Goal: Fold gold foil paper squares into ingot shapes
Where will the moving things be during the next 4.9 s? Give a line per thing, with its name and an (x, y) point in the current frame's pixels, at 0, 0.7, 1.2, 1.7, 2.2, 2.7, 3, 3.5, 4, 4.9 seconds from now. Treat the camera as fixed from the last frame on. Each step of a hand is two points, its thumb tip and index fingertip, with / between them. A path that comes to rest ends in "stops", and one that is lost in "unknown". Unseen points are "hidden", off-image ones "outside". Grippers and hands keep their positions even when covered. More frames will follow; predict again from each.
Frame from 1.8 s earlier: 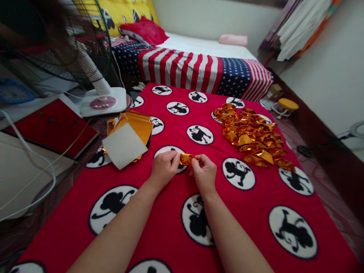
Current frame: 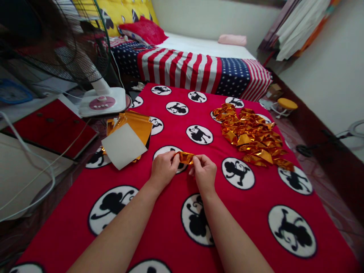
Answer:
right hand: (194, 156)/(192, 161) (193, 159)/(198, 155) (194, 159)/(199, 154) (193, 159)/(197, 155) (191, 159)/(193, 159) (192, 156)/(191, 161) (194, 156)/(193, 160) (195, 155)/(193, 160) (192, 156)/(193, 158) (193, 155)/(194, 162)

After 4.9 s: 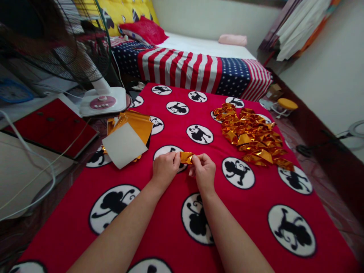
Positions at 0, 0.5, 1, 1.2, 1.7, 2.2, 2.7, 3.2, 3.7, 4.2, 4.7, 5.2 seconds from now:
folded gold foil ingot: (186, 158) (182, 157) (184, 159) (182, 158) (183, 155) (187, 155) (187, 158) (188, 158) (191, 152) (191, 152) (201, 144) (206, 145)
left hand: (178, 154)/(176, 160) (175, 152)/(173, 160) (176, 153)/(174, 160) (176, 153)/(173, 160) (175, 150)/(174, 159) (178, 153)/(176, 161) (178, 155)/(177, 164) (181, 155)/(178, 166) (182, 154)/(183, 155) (182, 154)/(183, 152) stops
right hand: (194, 155)/(194, 161) (190, 157)/(190, 164) (192, 159)/(191, 164) (192, 160)/(190, 164) (194, 155)/(192, 159) (197, 152)/(196, 157) (195, 155)/(195, 160) (196, 155)/(196, 159) (199, 155)/(199, 152) (199, 155)/(198, 153) (204, 152)/(204, 152) (207, 152)/(207, 151)

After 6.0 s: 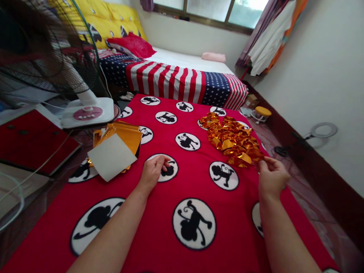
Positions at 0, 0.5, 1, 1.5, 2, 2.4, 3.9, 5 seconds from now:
folded gold foil ingot: (258, 158) (262, 166) stops
gold foil square with white back: (112, 156) (112, 156) (112, 156) (112, 156) (111, 153) (113, 153) (84, 134) (118, 147)
left hand: (165, 156)/(170, 161) (164, 156)/(170, 161) (165, 156)/(170, 161) (148, 154)/(144, 144) (130, 165)/(126, 149) (131, 166)/(127, 150) (93, 143)/(86, 140) (126, 170)/(126, 162)
right hand: (260, 160)/(262, 157) (268, 168)/(269, 168) (236, 162)/(239, 157) (186, 170)/(183, 171) stops

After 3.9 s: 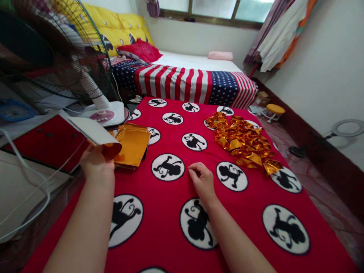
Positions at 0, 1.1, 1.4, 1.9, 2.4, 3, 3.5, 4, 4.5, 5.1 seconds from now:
gold foil square with white back: (99, 135) (129, 147) (129, 146) (130, 143) (131, 143) (112, 134) (195, 163) (182, 163) stops
stack of gold foil sheets: (128, 146) (128, 146) (128, 146) (128, 146) (128, 146) (134, 150) (132, 147) (132, 147) (132, 147) (128, 146)
left hand: (107, 144)/(101, 141) (136, 169)/(136, 161) (138, 165)/(138, 165) (135, 160)/(133, 161) (138, 162)/(133, 163) (117, 144)/(114, 144) (182, 174)/(183, 172) (176, 172)/(176, 171) (148, 160)/(160, 159) (133, 161)/(139, 162)
right hand: (191, 170)/(188, 171) (192, 170)/(188, 171) (192, 170)/(188, 171) (191, 170)/(188, 172) (191, 170)/(188, 171) (191, 170)/(188, 172) (198, 170)/(210, 154) (195, 174)/(186, 168) stops

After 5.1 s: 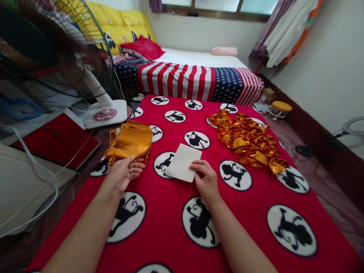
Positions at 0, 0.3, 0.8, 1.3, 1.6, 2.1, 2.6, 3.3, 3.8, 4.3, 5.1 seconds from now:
gold foil square with white back: (184, 162) (184, 164) (188, 163) (188, 167) (189, 166) stops
left hand: (135, 159)/(141, 160) (139, 161)/(145, 172) (178, 180)/(186, 166) (181, 168)/(177, 170) (181, 167)/(177, 171) (188, 159)/(184, 155) (186, 159)/(183, 162) (183, 157)/(180, 164) (181, 156)/(182, 159) stops
right hand: (195, 171)/(189, 169) (195, 175)/(187, 170) (200, 174)/(195, 174) (199, 167)/(201, 172) (199, 167)/(202, 166) (199, 160)/(200, 162) (201, 158)/(199, 163) (200, 158)/(201, 167) stops

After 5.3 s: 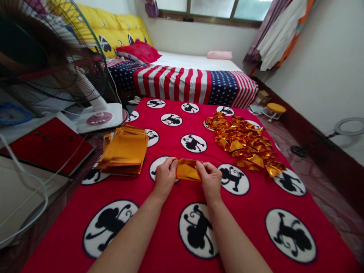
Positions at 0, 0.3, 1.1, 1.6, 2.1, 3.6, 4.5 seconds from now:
left hand: (176, 161)/(179, 163) (178, 162)/(180, 163) (175, 161)/(176, 165) (176, 164)/(176, 165) (174, 162)/(175, 162) (175, 164)/(173, 162) (177, 176)/(179, 166)
right hand: (198, 163)/(198, 171) (199, 163)/(198, 171) (195, 163)/(196, 171) (194, 166)/(195, 171) (195, 164)/(196, 169) (195, 167)/(194, 167) (182, 177)/(190, 170)

